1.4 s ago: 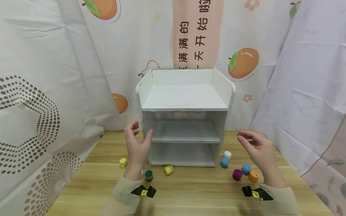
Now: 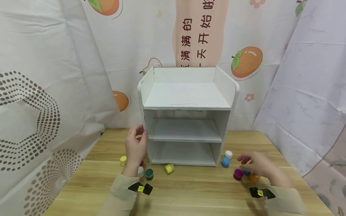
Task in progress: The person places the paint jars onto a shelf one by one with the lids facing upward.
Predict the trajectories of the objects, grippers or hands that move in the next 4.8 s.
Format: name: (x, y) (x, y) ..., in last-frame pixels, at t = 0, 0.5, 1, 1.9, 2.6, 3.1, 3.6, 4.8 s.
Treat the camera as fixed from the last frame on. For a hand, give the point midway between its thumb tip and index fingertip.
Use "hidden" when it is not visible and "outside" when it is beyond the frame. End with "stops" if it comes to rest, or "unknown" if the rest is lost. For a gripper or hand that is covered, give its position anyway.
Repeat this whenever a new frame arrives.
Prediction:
magenta paint jar: (238, 175) (238, 175) (234, 174) (227, 173) stops
right hand: (244, 167) (244, 172) (239, 173) (233, 168) (232, 172) (230, 175) (228, 176) (226, 170)

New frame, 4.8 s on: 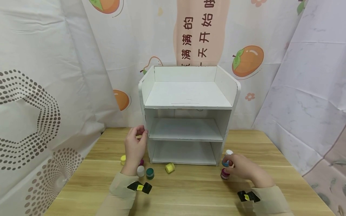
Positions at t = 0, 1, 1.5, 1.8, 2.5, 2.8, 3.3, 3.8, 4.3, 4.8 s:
magenta paint jar: (225, 173) (225, 173) (225, 173) (225, 173) (224, 170) (224, 171) (215, 166) (206, 158) (203, 155) (202, 153)
right hand: (227, 169) (228, 174) (227, 177) (228, 176) (227, 173) (226, 173) (217, 169) (208, 161) (208, 156) (206, 152)

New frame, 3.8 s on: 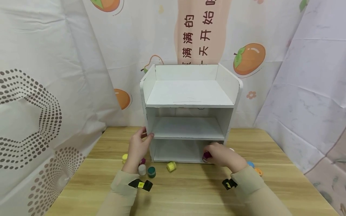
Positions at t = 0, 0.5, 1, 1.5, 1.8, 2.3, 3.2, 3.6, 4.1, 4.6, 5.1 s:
right hand: (210, 160) (209, 154) (207, 150) (206, 150) (206, 150) (206, 149) (212, 156) (223, 152) (236, 147) (239, 149) (232, 156)

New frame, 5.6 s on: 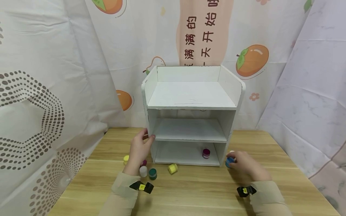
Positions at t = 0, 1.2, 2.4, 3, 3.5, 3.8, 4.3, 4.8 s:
right hand: (232, 163) (238, 166) (236, 166) (235, 168) stops

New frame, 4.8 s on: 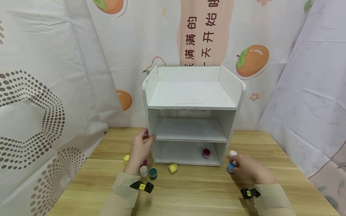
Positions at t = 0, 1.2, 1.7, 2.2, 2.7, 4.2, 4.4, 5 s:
blue paint jar: (231, 167) (231, 168) (231, 167) (231, 165) (231, 165) (201, 162) (198, 159) (191, 152)
right hand: (234, 168) (235, 167) (234, 170) (234, 168) (233, 168) (204, 165) (201, 163) (193, 156)

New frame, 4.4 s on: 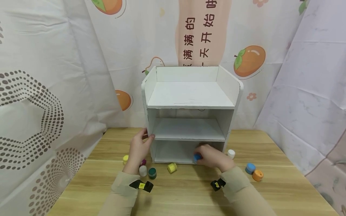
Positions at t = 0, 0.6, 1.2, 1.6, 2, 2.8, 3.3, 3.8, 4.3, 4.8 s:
blue paint jar: (197, 158) (190, 152) stops
right hand: (200, 162) (192, 155) (194, 153) (194, 155) (194, 156) (194, 152) (201, 155) (207, 155) (201, 159) (186, 163)

